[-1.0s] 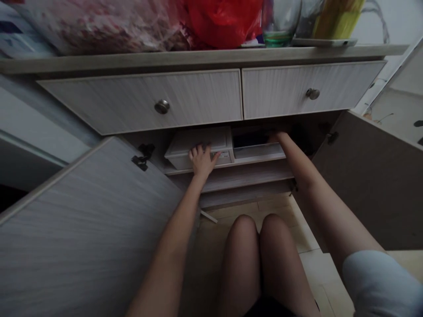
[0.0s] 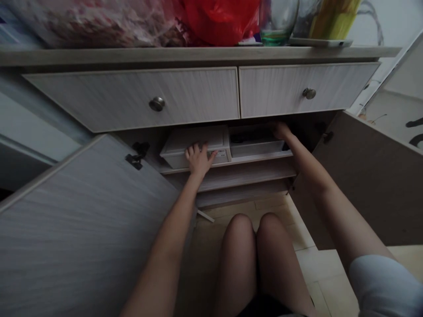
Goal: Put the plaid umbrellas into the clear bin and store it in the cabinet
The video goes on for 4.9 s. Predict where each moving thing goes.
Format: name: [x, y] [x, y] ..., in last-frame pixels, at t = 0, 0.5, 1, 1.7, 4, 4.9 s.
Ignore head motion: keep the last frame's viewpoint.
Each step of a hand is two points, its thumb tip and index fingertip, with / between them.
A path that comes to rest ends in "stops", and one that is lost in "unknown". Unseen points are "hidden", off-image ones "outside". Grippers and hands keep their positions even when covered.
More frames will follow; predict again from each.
left-hinged wood-grain cabinet door: [93, 242] [93, 242] [93, 242] [93, 242] [194, 181] [192, 170]
right-hinged wood-grain cabinet door: [370, 185] [370, 185] [370, 185] [370, 185] hidden [289, 163]
blue plaid folded umbrella: [254, 136] [253, 136] [289, 134] [288, 132] hidden hidden
left hand: [215, 150]/[207, 143] [216, 151]/[207, 143] [215, 150]/[208, 143] [215, 149]/[206, 141] [234, 180]/[237, 180] [240, 152]/[240, 154]
right hand: [273, 130]/[268, 126] [260, 137]/[259, 128] [292, 134]/[295, 132] [286, 139]/[288, 134] unknown

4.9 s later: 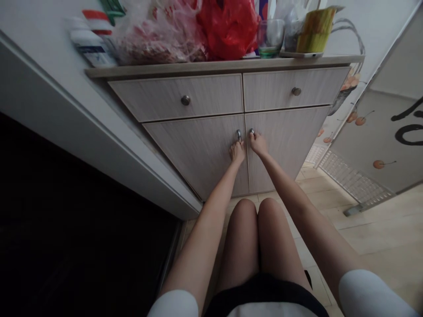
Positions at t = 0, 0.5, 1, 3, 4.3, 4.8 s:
left-hinged wood-grain cabinet door: [204, 155] [206, 158] [206, 158] [205, 163] [148, 203] [133, 206]
right-hinged wood-grain cabinet door: [283, 150] [284, 150] [284, 150] [287, 154] [353, 171] [356, 167]
left hand: [242, 142]/[243, 144] [245, 182]/[249, 185] [249, 189]/[250, 194] [239, 150]/[241, 155] [96, 233]/[110, 229] [61, 264]/[89, 223]
right hand: [251, 131]/[249, 135] [256, 180]/[254, 180] [251, 192]/[252, 188] [261, 148]/[256, 151] [415, 179]/[394, 182] [406, 189]/[404, 177]

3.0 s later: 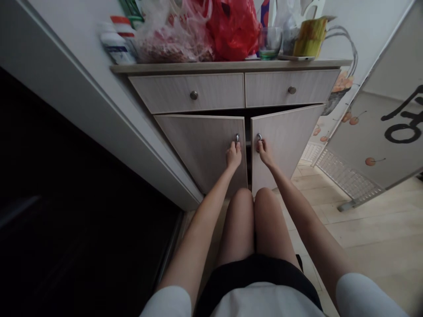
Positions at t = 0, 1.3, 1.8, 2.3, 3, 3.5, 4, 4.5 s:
left-hinged wood-grain cabinet door: [208, 153] [158, 185] [146, 185] [141, 182] stops
right-hinged wood-grain cabinet door: [283, 148] [343, 165] [344, 159] stops
clear plastic bin: hidden [256, 130] [256, 130] [253, 129] [257, 132] [265, 156] [252, 190] [252, 194]
left hand: [238, 142]/[241, 147] [117, 203]/[127, 202] [95, 219]/[110, 195] [117, 218]/[110, 203] [159, 225]/[138, 229] [158, 223]/[130, 233] [223, 203]/[231, 202] [220, 204]/[230, 204]
right hand: [259, 141]/[254, 144] [391, 168]/[376, 173] [376, 171]/[376, 163] [265, 134]/[265, 130] [269, 135]/[267, 137] [281, 166]/[278, 168] [271, 204]/[265, 204] [277, 138]/[278, 133]

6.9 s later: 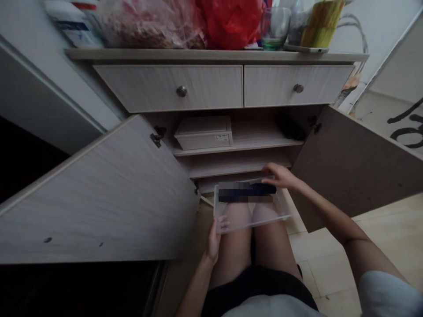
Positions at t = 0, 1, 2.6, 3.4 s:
navy and white plaid folded umbrella: [290, 127] [286, 130] [248, 199] [249, 195]
right hand: [263, 179]/[263, 170] [285, 136]/[289, 130] [272, 200]/[262, 194] [288, 136]/[294, 134]

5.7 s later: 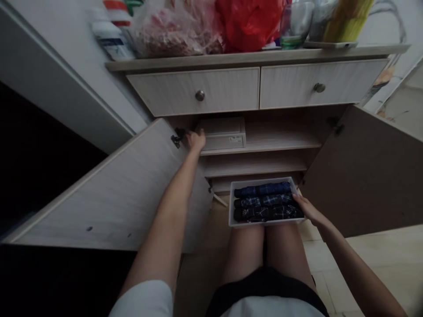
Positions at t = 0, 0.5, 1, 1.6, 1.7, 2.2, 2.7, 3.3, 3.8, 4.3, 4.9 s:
clear plastic bin: [266, 203] [268, 202] [269, 203] [288, 201] [300, 198] [304, 196] [296, 199] [294, 200] hidden hidden hidden
white box-shaped bin housing: [219, 135] hidden hidden [223, 154] [223, 165] [230, 186] [245, 198] [256, 199] [256, 199] [256, 200] [256, 172]
blue plaid folded umbrella: [263, 189] [266, 189] [266, 189] [286, 187] [300, 185] [302, 183] [297, 185] hidden hidden hidden hidden
navy and white plaid folded umbrella: [264, 201] [266, 201] [268, 201] [286, 198] [299, 195] [302, 195] [299, 197] hidden hidden hidden hidden
black patterned folded umbrella: [267, 213] [269, 212] [271, 213] [290, 213] [302, 210] [307, 210] [305, 214] hidden hidden hidden hidden
right hand: [292, 193]/[284, 195] [295, 193]/[286, 195] [296, 193]/[287, 196] [319, 202]/[312, 201] [335, 205]/[329, 199] [338, 201]/[333, 193] [315, 195]/[309, 188] [293, 189]/[284, 186] [293, 191]/[279, 190] [294, 212]/[290, 198] [297, 179]/[292, 169]

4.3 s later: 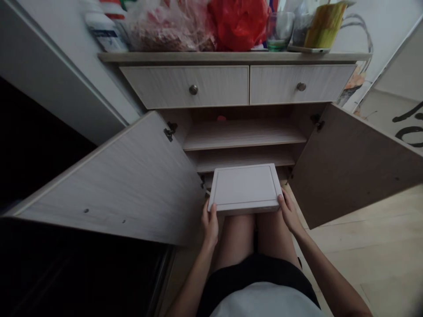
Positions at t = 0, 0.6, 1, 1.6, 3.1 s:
white box-shaped bin housing: [246, 188] [246, 163] [247, 138] [245, 133] [244, 126]
left hand: [213, 203]/[212, 198] [214, 178]/[215, 173] [221, 140]/[223, 140] [227, 137]/[220, 133] [239, 132]/[235, 121]
right hand: [280, 196]/[277, 186] [283, 168]/[279, 160] [275, 135]/[271, 135] [269, 131]/[273, 125] [250, 132]/[252, 121]

